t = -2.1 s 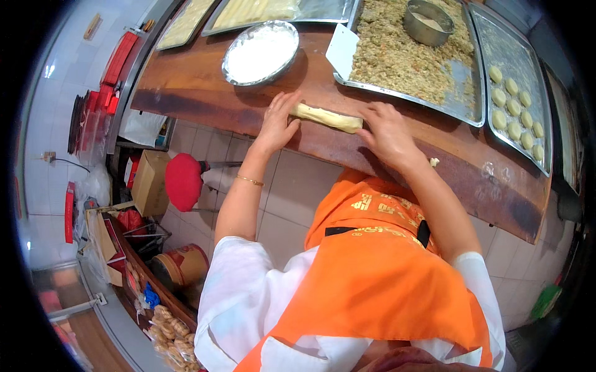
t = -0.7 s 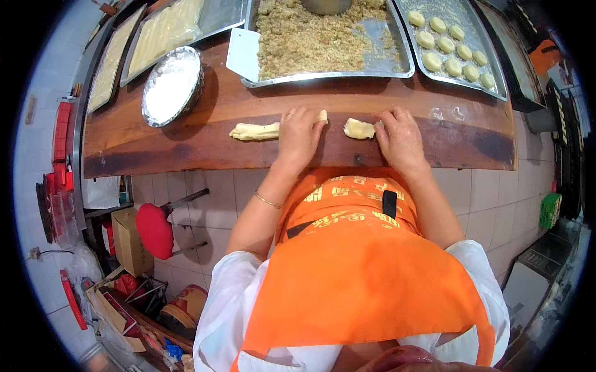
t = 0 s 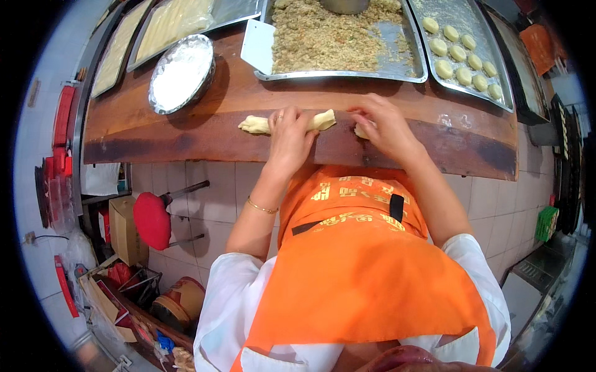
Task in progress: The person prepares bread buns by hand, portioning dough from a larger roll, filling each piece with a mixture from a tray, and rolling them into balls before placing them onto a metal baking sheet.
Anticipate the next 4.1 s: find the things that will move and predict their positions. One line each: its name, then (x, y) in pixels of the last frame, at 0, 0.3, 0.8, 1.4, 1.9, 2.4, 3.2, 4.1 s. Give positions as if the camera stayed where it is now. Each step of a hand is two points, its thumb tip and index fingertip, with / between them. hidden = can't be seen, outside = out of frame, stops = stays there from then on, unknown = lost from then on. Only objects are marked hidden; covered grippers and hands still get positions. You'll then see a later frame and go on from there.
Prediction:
dough piece for a bun: (361, 131) (363, 131) (365, 130) (368, 129) (370, 136) (371, 142) (379, 129) (358, 121)
left hand: (310, 133)/(311, 113) (314, 128)/(316, 113) (329, 121)/(329, 115) (333, 130)/(338, 103) (386, 100)/(386, 82) (400, 121)/(404, 91) (383, 132)/(393, 104) (351, 128)/(355, 122)
right hand: (354, 122)/(351, 112) (319, 124)/(316, 108) (341, 122)/(338, 115) (376, 123)/(368, 107) (380, 130)/(380, 116) (439, 122)/(441, 107) (444, 157)/(442, 149) (436, 135)/(431, 130)

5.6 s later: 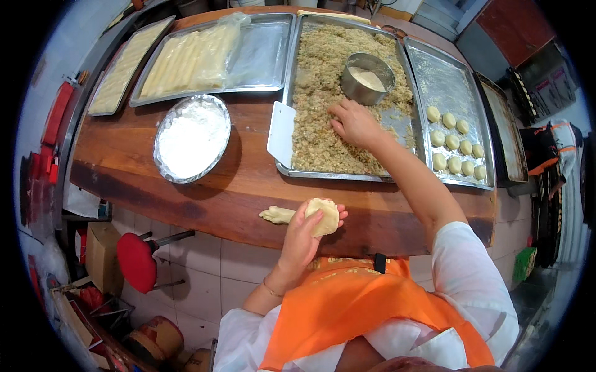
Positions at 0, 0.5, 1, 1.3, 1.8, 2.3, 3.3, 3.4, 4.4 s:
dough piece for a bun: (322, 217) (366, 220) (343, 226) (339, 226) (344, 211) (343, 184) (372, 138) stops
left hand: (321, 211)/(328, 202) (366, 215)/(371, 205) (346, 220)/(352, 208) (336, 219)/(347, 209) (340, 201)/(349, 191) (346, 171)/(351, 164) (371, 124)/(376, 123) (371, 125)/(376, 123) (357, 114)/(381, 120)
right hand: (334, 121)/(331, 111) (379, 134)/(380, 118) (388, 122)/(385, 116) (389, 124)/(387, 122) (374, 111)/(372, 119) (389, 104)/(378, 118) (382, 137)/(383, 127) (381, 137)/(382, 127) (372, 148)/(372, 141)

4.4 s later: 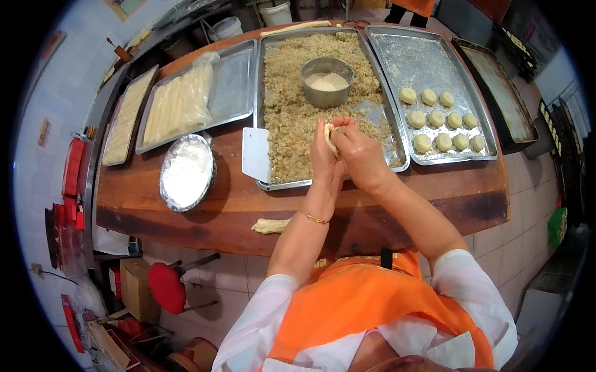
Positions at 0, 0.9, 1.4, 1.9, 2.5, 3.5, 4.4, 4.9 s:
dough piece for a bun: (332, 139) (346, 140) (344, 127) (345, 136) (348, 145) (350, 161) hidden hidden
left hand: (317, 117)/(342, 116) (326, 127)/(342, 124) (321, 114)/(330, 114) (329, 118)/(341, 115) (328, 125)/(344, 124) (335, 144)/(350, 135) (404, 157)/(412, 150) (399, 152)/(406, 145)
right hand: (336, 145)/(334, 139) (347, 128)/(339, 118) (353, 132)/(345, 116) (343, 131)/(342, 103) (343, 141)/(335, 115) (337, 176)/(333, 146) (399, 151)/(397, 144) (404, 150)/(401, 141)

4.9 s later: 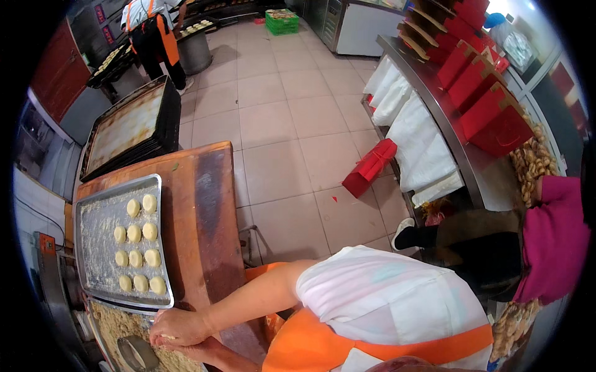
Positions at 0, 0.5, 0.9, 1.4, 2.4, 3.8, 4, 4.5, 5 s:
dough piece for a bun: hidden (176, 353) (184, 368) (206, 366) outside outside outside outside outside
left hand: (167, 333)/(161, 317) (174, 361)/(164, 344) outside/(170, 354) outside/(192, 366) outside outside outside outside/(206, 371) outside
right hand: (162, 345)/(157, 342) (180, 368)/(180, 364) outside outside outside outside outside outside outside/(208, 370)

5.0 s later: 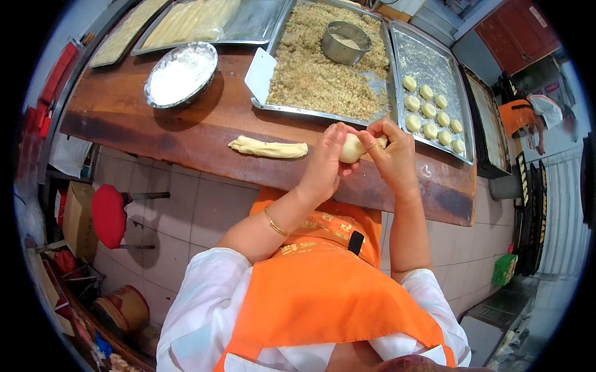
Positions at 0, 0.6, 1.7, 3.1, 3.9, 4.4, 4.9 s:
dough piece for a bun: (351, 147) (346, 143) (355, 162) (338, 171) (428, 172) stops
small dough scrap: (382, 141) (379, 143) hidden (366, 173) stops
left hand: (343, 128)/(355, 133) (330, 123)/(352, 129) (361, 179)/(369, 156) (355, 158)/(355, 134) (291, 154)/(293, 139) (281, 161)/(288, 150) (288, 162)/(290, 157)
right hand: (360, 134)/(368, 137) (367, 146)/(372, 141) (371, 167)/(373, 161) (385, 183)/(385, 175) (420, 174)/(434, 164) (296, 166)/(296, 141) (294, 164)/(300, 165)

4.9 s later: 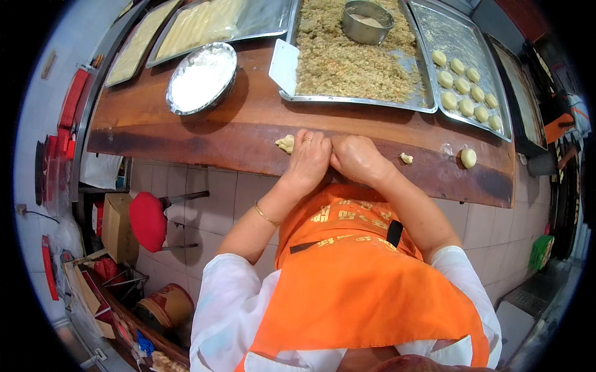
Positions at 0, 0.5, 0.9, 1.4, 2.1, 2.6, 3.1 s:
dough piece for a bun: hidden (395, 124) (390, 142) (376, 152) (376, 161) hidden hidden
left hand: (326, 152)/(327, 146) (350, 153)/(360, 132) (377, 152)/(378, 144) (364, 159)/(373, 155) (406, 148)/(416, 124) (406, 162)/(416, 136) (410, 165)/(416, 139)
right hand: (332, 153)/(338, 154) (398, 126)/(387, 114) (394, 140)/(393, 134) (420, 147)/(419, 132) (440, 135)/(438, 125) (387, 80)/(396, 64) (382, 70)/(386, 76)

